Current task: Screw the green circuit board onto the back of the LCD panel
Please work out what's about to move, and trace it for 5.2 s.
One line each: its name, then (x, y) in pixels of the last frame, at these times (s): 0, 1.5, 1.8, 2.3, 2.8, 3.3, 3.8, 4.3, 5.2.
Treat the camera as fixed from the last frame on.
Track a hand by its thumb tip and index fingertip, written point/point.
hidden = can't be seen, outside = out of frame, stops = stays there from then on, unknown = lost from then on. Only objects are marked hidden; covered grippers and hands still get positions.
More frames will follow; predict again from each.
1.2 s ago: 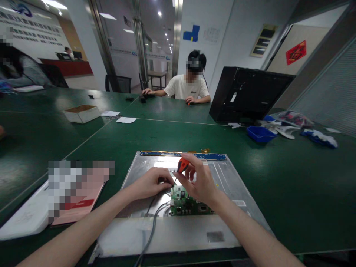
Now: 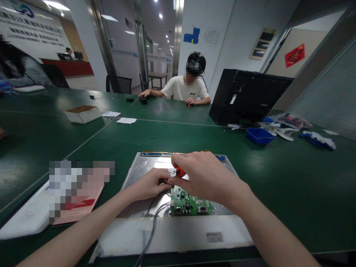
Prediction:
orange-handled screwdriver: (180, 173) (179, 170) stops
right hand: (173, 177)/(179, 172) (175, 167)/(177, 166) (180, 170)/(176, 164) (174, 167)/(180, 163) (175, 171)/(175, 166) (178, 168)/(177, 163) (171, 168)/(179, 163) (173, 170)/(177, 164) (178, 168)/(177, 164)

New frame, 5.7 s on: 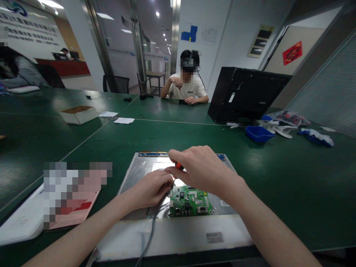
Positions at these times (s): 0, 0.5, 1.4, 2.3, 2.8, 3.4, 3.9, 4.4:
right hand: (169, 168)/(175, 164) (167, 173)/(173, 168) (176, 171)/(171, 167) (171, 175)/(173, 168) (176, 172)/(173, 167) (173, 175)/(173, 166) (173, 173)/(173, 165) (176, 171)/(173, 165)

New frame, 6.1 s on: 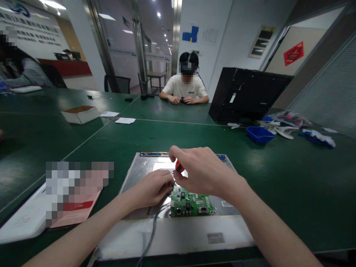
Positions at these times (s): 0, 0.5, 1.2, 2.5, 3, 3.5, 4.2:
right hand: (179, 170)/(175, 163) (175, 168)/(177, 165) (173, 174)/(175, 166) (175, 172)/(173, 165) (170, 172)/(174, 165) (169, 174)/(172, 167) (174, 172)/(173, 167)

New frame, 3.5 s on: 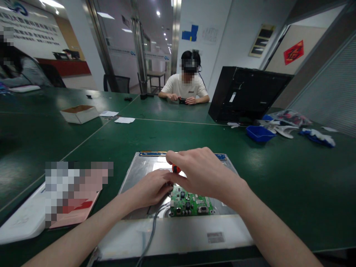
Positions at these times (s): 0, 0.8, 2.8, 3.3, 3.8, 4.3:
right hand: (168, 174)/(172, 167) (173, 172)/(173, 167) (175, 169)/(173, 165) (175, 171)/(172, 166) stops

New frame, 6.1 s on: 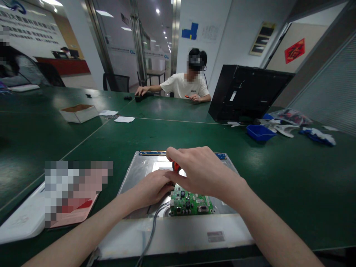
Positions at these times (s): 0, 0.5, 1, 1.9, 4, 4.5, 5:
right hand: (170, 171)/(173, 164) (174, 168)/(172, 164) (173, 170)/(173, 166) (175, 169)/(173, 164) stops

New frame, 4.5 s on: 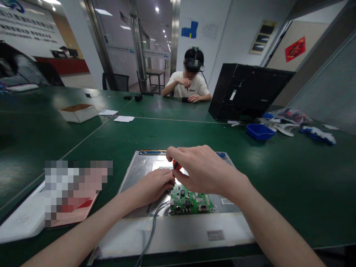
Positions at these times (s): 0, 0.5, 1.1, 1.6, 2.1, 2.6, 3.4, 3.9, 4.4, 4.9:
orange-handled screwdriver: (177, 166) (178, 164) (185, 158) (185, 158) (188, 157) (191, 157) (187, 163) stops
right hand: (177, 169)/(173, 164) (176, 167)/(173, 162) (182, 161)/(181, 154) (183, 160)/(181, 155) (185, 160)/(184, 154) (188, 160)/(186, 154) (184, 165)/(183, 160) (182, 167)/(182, 162) stops

